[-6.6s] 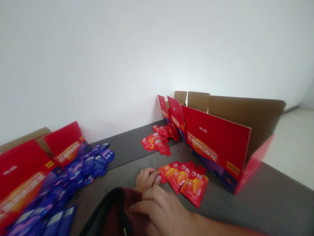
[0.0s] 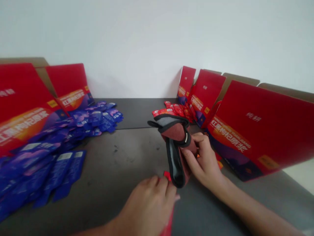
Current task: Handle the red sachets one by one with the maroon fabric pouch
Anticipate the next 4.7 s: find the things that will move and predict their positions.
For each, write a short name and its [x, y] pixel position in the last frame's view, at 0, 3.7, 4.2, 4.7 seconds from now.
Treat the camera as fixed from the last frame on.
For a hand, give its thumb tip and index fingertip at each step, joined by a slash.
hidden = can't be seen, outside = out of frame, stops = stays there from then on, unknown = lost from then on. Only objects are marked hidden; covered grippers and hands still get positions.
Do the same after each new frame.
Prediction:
maroon fabric pouch: [176, 141] [149, 167] [145, 191] [173, 146]
red sachet: [168, 202] hidden hidden [159, 179]
right hand: [185, 148]/[187, 144] [158, 167]/[153, 160] [157, 187]/[149, 179] [185, 148]/[183, 144]

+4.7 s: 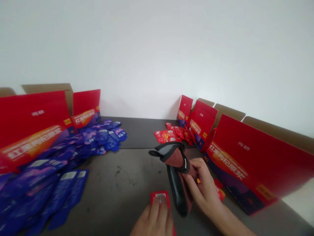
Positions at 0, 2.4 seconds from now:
maroon fabric pouch: [177, 170] [150, 173]
right hand: [187, 173]/[185, 168] [161, 191]/[162, 177]

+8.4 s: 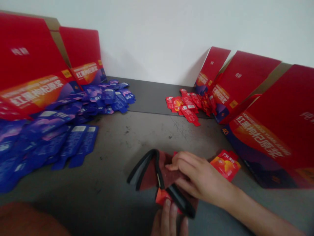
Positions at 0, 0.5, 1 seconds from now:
maroon fabric pouch: [161, 178] [149, 206] [185, 133]
right hand: [173, 177]/[168, 171] [172, 195]/[167, 188] [197, 141]/[198, 136]

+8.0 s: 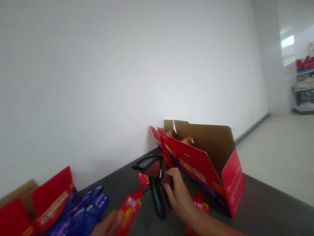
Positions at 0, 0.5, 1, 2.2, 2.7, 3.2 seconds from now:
maroon fabric pouch: [156, 178] [146, 196] [139, 209] outside outside [144, 214]
red sachet: [129, 211] [143, 185] [151, 171] hidden hidden hidden
red sachet: [198, 210] [198, 210] [198, 210] [200, 216] outside outside
right hand: [167, 182]/[164, 178] [161, 199]/[156, 192] [156, 214]/[150, 204] outside [155, 232]/[148, 222] [157, 209]/[152, 207]

